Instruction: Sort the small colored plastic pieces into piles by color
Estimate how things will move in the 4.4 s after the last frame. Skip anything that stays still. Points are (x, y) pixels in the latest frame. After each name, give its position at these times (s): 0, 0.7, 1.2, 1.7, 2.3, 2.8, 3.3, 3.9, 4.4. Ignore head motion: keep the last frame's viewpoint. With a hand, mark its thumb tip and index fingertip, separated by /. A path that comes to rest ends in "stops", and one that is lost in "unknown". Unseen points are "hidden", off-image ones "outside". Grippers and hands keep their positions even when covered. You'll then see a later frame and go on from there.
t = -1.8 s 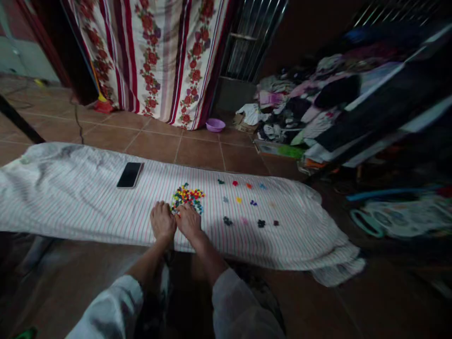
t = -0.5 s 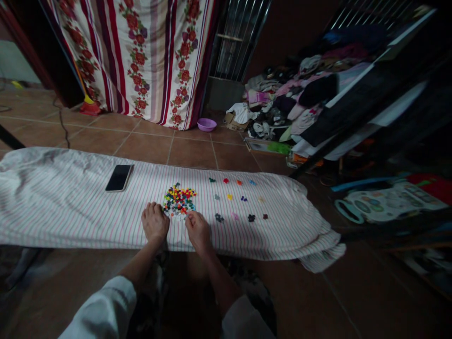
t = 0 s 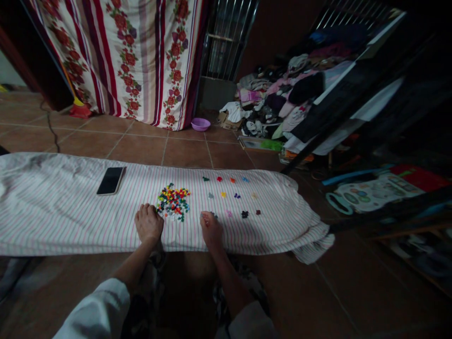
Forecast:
light gray plastic piece: (202, 215) (216, 196) (211, 194) (210, 195) (210, 195) (210, 195) (210, 195) (210, 195) hidden
light gray plastic piece: hidden hidden hidden hidden hidden hidden (167, 207) (178, 206) (201, 198)
right hand: (203, 219)/(200, 215) (217, 198)/(215, 196) (216, 198)/(211, 192) (212, 197)/(209, 193) (190, 201)/(185, 199) (167, 210)/(167, 211) (169, 209)/(167, 210) (178, 206)/(177, 205) (205, 198)/(201, 195)

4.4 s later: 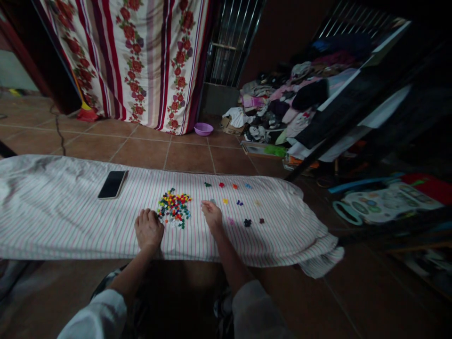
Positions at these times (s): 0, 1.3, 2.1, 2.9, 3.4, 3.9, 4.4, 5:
light gray plastic piece: (202, 204) (213, 202) (212, 202) (212, 202) hidden hidden hidden hidden
right hand: (206, 205)/(202, 201) (219, 204)/(213, 201) (194, 211)/(189, 209) (192, 215)/(187, 209) (172, 213)/(168, 211) stops

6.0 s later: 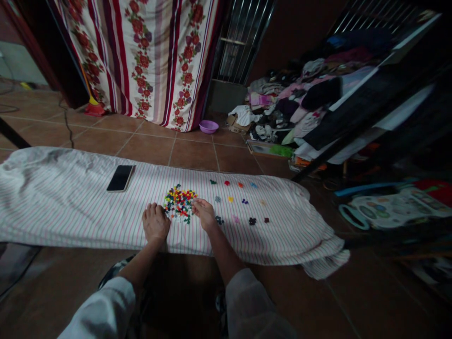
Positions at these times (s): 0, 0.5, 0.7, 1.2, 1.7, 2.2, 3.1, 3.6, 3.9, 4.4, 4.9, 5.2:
light gray plastic piece: (194, 202) (214, 200) (221, 200) (220, 200) (219, 200) (219, 200) (219, 200) hidden hidden hidden hidden hidden
dark gray plastic piece: hidden hidden hidden hidden hidden hidden (189, 203) (198, 207) (220, 212) (221, 217) stops

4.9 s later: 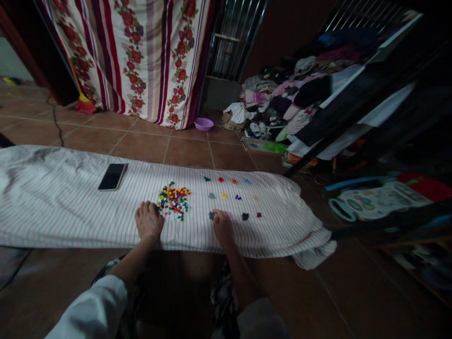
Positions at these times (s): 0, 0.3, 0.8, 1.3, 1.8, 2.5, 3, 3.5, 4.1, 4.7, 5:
beige plastic piece: hidden hidden hidden hidden hidden hidden hidden (182, 205) (240, 199) (253, 200) (259, 200)
right hand: (218, 217)/(213, 211) (217, 217)/(212, 212) (218, 215)/(212, 210) (218, 215)/(212, 210) (209, 214)/(201, 209) (179, 211)/(176, 213) (179, 209)/(178, 210) (184, 208)/(182, 208) (241, 200)/(238, 200) unknown

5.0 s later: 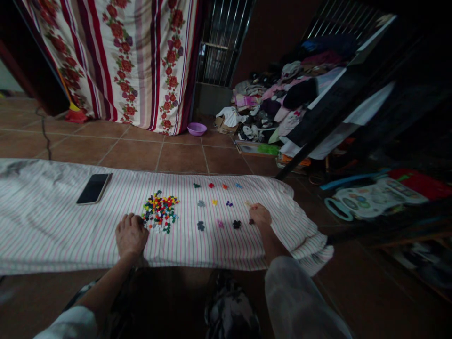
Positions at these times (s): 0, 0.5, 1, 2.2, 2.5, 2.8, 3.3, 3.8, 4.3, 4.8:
right hand: (253, 209)/(250, 209) (255, 210)/(251, 208) (250, 207)/(247, 205) (175, 203)/(169, 200) (169, 203)/(165, 204) (168, 202)/(164, 202) (167, 198)/(166, 199) (163, 198)/(166, 199) (164, 199)/(166, 198) (168, 197)/(167, 196)

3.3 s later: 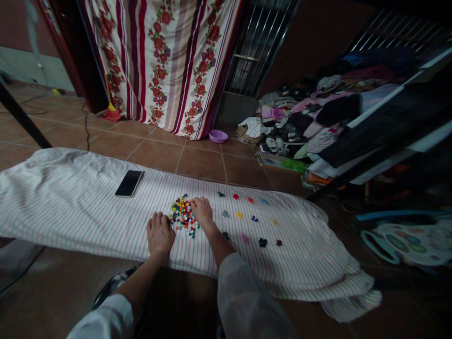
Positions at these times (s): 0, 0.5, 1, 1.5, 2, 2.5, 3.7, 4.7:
red plastic piece: hidden hidden (187, 203) (192, 201) (231, 197) (238, 198) stops
right hand: (193, 203)/(191, 204) (189, 203)/(191, 203) (190, 203)/(191, 203) (194, 203)/(193, 201) (232, 201)/(227, 197) (240, 202)/(236, 198) (212, 195)/(206, 194) (190, 197)/(185, 196)

